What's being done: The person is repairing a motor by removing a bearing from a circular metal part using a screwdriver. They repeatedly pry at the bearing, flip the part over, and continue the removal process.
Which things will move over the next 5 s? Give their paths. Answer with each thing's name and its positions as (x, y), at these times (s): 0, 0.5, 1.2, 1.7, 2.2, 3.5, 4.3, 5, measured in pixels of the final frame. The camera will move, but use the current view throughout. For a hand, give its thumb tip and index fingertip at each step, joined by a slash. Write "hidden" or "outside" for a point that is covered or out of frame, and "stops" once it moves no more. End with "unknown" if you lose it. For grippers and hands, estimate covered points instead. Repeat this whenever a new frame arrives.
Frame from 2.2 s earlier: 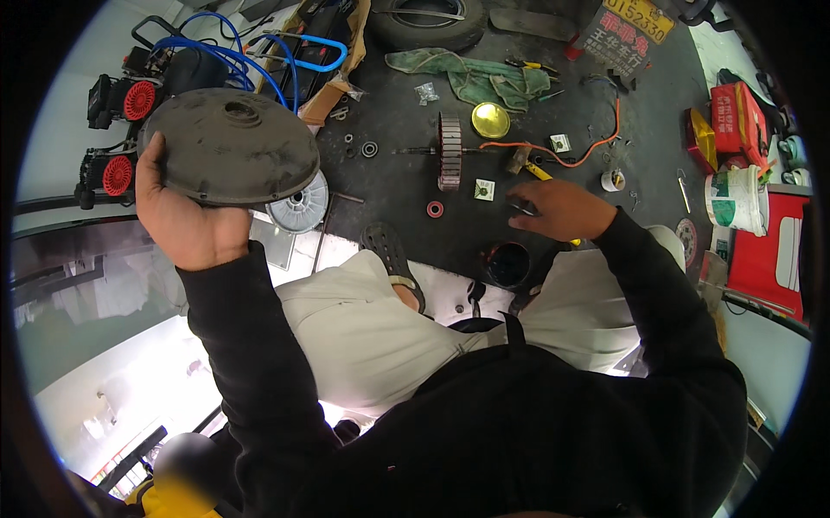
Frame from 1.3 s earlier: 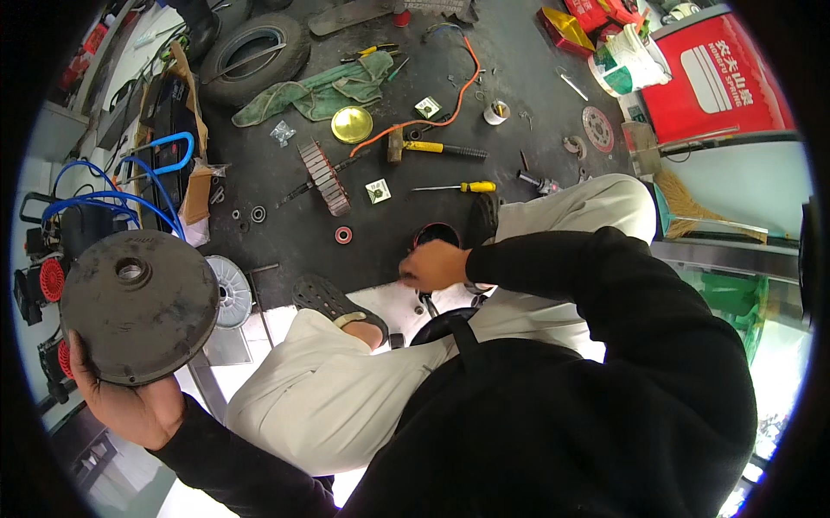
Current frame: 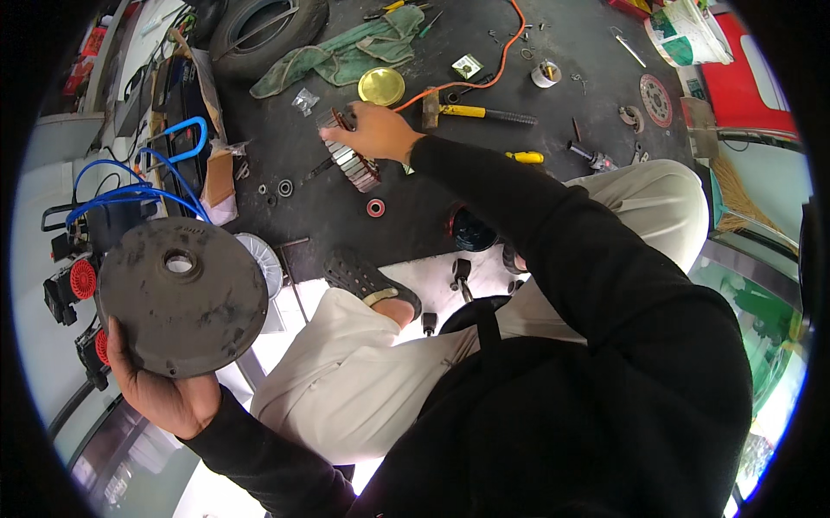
dark round motor cover: (182, 297) (179, 294) (186, 293) (209, 244) (498, 129) (554, 136) stops
silver ribbed motor cover: (261, 265) (261, 265) (261, 265) (261, 265) (261, 265) (261, 265) (250, 249) (126, 334)
motor stator with axle and orange cable: (350, 153) (343, 155) (338, 155) (349, 173) stops
left hand: (112, 327)/(116, 287) (105, 326)/(110, 294) (117, 308)/(127, 269) (165, 201)/(176, 163) (482, 317)/(469, 253) (268, 309)/(273, 303) (247, 271)/(251, 267) (139, 402)/(139, 371)
right hand: (332, 139)/(360, 121) (339, 191)/(354, 144) (330, 186)/(353, 140) (229, 169)/(253, 120) (491, 85)/(484, 84) (539, 140)/(544, 113) (527, 157)/(526, 139) (468, 226)/(462, 195)

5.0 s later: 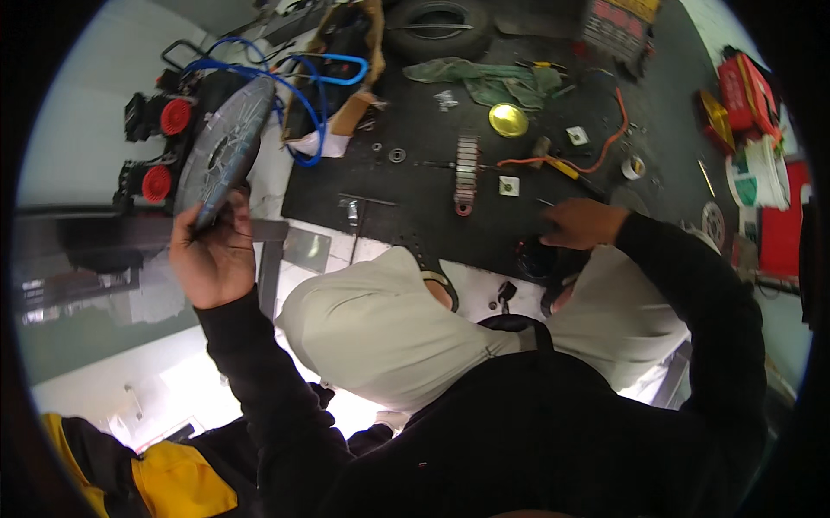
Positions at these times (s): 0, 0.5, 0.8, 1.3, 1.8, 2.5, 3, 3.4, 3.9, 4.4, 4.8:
silver ribbed motor cover: (227, 152) (349, 160) (305, 126) (280, 177) (312, 156) (368, 97) (381, 101) (369, 118) (366, 115) (372, 117) (405, 127)
red-sealed bearing: (463, 208) (463, 208) (463, 208) (460, 212) (498, 214) (570, 220) (534, 249) (534, 247) (535, 246) (542, 244) (605, 193)
left hand: (195, 205)/(216, 185) (304, 173)/(319, 166) (250, 159)/(272, 144) (245, 212)/(255, 197) (272, 187)/(287, 175) (321, 108)/(342, 100) (334, 108)/(355, 101) (317, 129)/(338, 121) (317, 128)/(339, 119) (328, 129)/(349, 121) (368, 138)/(379, 146)
right hand: (546, 243)/(547, 222) (555, 228)/(558, 205) (498, 266)/(502, 253) (454, 213)/(476, 211) (461, 259)/(474, 250) (562, 217)/(565, 217) (534, 258)/(533, 251) (532, 257)/(532, 253) (532, 255)/(536, 254) (545, 241)/(550, 237) (610, 188)/(598, 188)

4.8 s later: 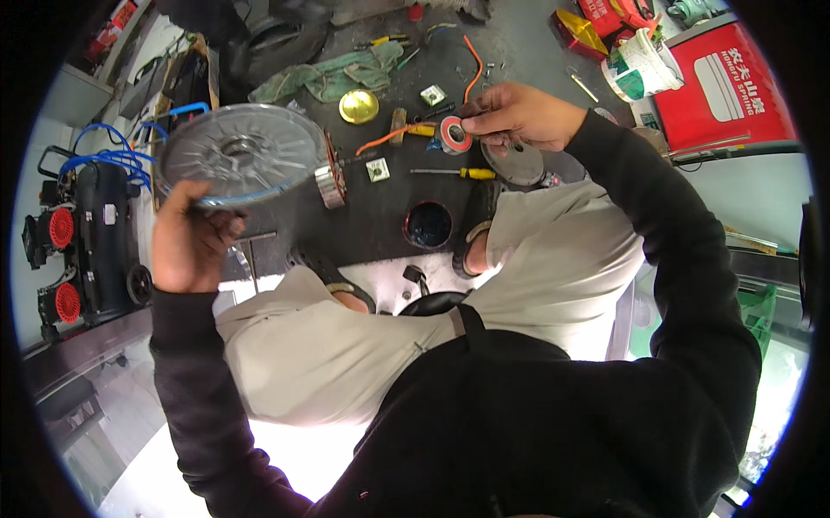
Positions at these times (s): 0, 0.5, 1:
silver ribbed motor cover: (241, 155) (336, 92) (346, 92)
red-sealed bearing: (454, 133) (401, 31) (376, 50)
left hand: (200, 183)/(214, 186) (291, 175)/(279, 135) (318, 166)/(299, 125)
right hand: (464, 127)/(454, 133) (412, 31)/(394, 41) (383, 53)/(370, 62)

